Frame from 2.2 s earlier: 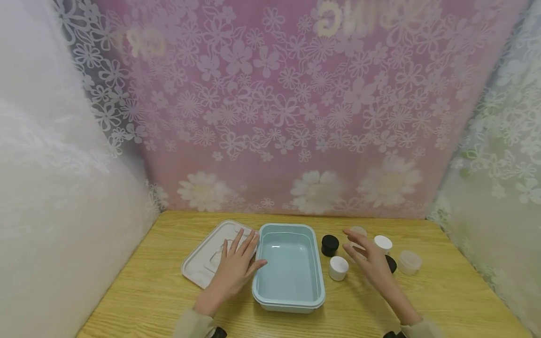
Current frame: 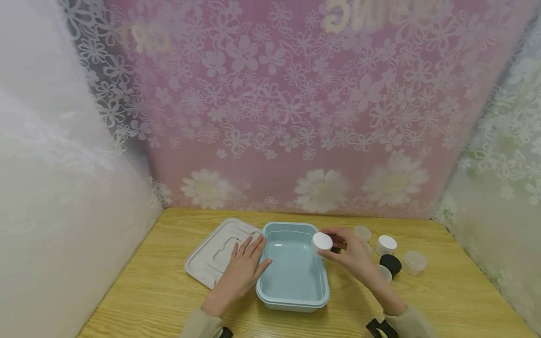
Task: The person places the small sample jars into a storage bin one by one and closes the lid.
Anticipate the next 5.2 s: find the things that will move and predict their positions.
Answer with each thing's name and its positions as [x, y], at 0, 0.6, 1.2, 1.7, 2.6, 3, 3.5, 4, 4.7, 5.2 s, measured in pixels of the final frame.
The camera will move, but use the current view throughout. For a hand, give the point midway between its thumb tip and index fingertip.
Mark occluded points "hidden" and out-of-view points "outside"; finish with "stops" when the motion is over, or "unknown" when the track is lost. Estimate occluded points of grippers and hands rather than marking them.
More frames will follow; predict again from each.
small white jar: [321, 244] [296, 256] [280, 278] [275, 286] stops
right hand: [326, 240] [299, 255] [285, 275] [278, 285] [294, 258] [313, 241] [333, 229] [336, 230] [334, 242] [335, 231]

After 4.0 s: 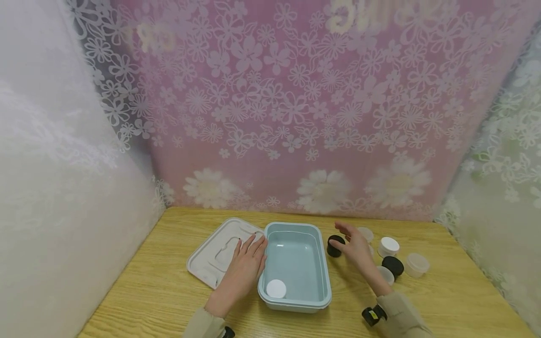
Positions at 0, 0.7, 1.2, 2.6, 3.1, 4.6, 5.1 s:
small black jar: [336, 245] [332, 247] [334, 235] [288, 259] [283, 272] [277, 271] [277, 271]
right hand: [338, 231] [337, 243] [337, 232] [293, 255] [287, 269] [325, 239] [369, 244]

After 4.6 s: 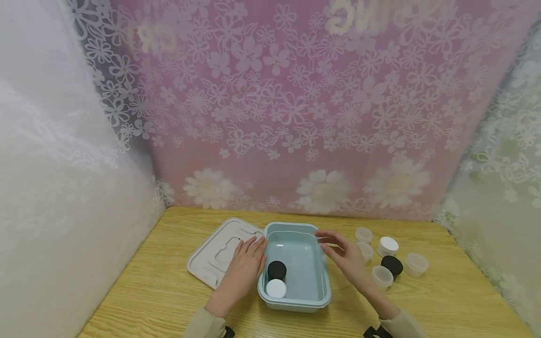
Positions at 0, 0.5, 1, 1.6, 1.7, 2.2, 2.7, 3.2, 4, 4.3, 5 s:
small clear jar: [381, 277] [381, 277] [381, 277] [370, 276] [368, 276] [365, 272] [355, 255] [334, 242] [297, 241] [289, 245] [279, 253]
right hand: [325, 238] [369, 244] [388, 259] [377, 269] [376, 270] [370, 267] [361, 250] [339, 238] [303, 239] [295, 244] [287, 252]

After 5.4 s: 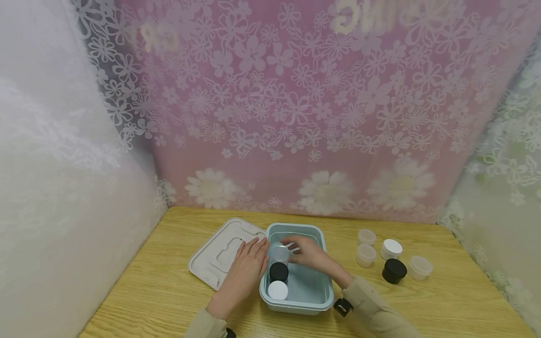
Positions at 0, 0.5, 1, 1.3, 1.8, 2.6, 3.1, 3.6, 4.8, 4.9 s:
small black jar: [394, 271] [394, 271] [394, 271] [394, 271] [394, 271] [393, 271] [380, 256] [365, 247] [314, 231] [311, 232]
right hand: [290, 250] [300, 237] [331, 234] [359, 237] [395, 248] [397, 263] [384, 252] [368, 243] [320, 228] [316, 228]

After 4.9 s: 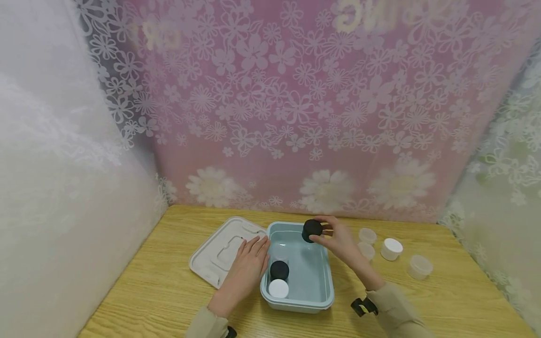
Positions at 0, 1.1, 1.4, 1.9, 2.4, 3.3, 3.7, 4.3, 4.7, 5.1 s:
small black jar: [312, 231] [293, 242] [292, 244] [292, 246] [289, 243] [282, 240] stops
right hand: [317, 227] [297, 241] [298, 243] [302, 241] [299, 240] [296, 236] [304, 230] [334, 228] [359, 233] [374, 243]

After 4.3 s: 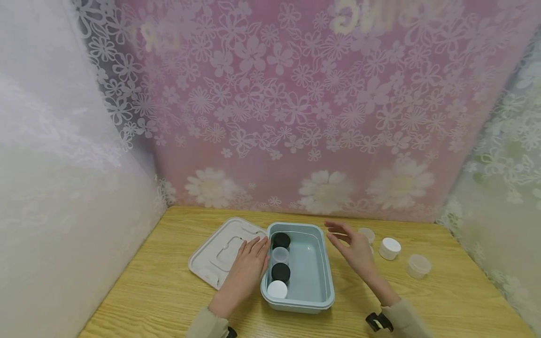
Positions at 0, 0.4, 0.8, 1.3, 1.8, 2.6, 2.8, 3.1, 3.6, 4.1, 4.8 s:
small clear jar: [362, 253] [362, 253] [362, 253] [362, 252] [355, 244] [322, 242] [313, 252] [306, 269] [305, 290] stops
right hand: [332, 228] [358, 233] [372, 243] [367, 250] [360, 242] [327, 241] [317, 252] [312, 267] [311, 290] [312, 292] [326, 242]

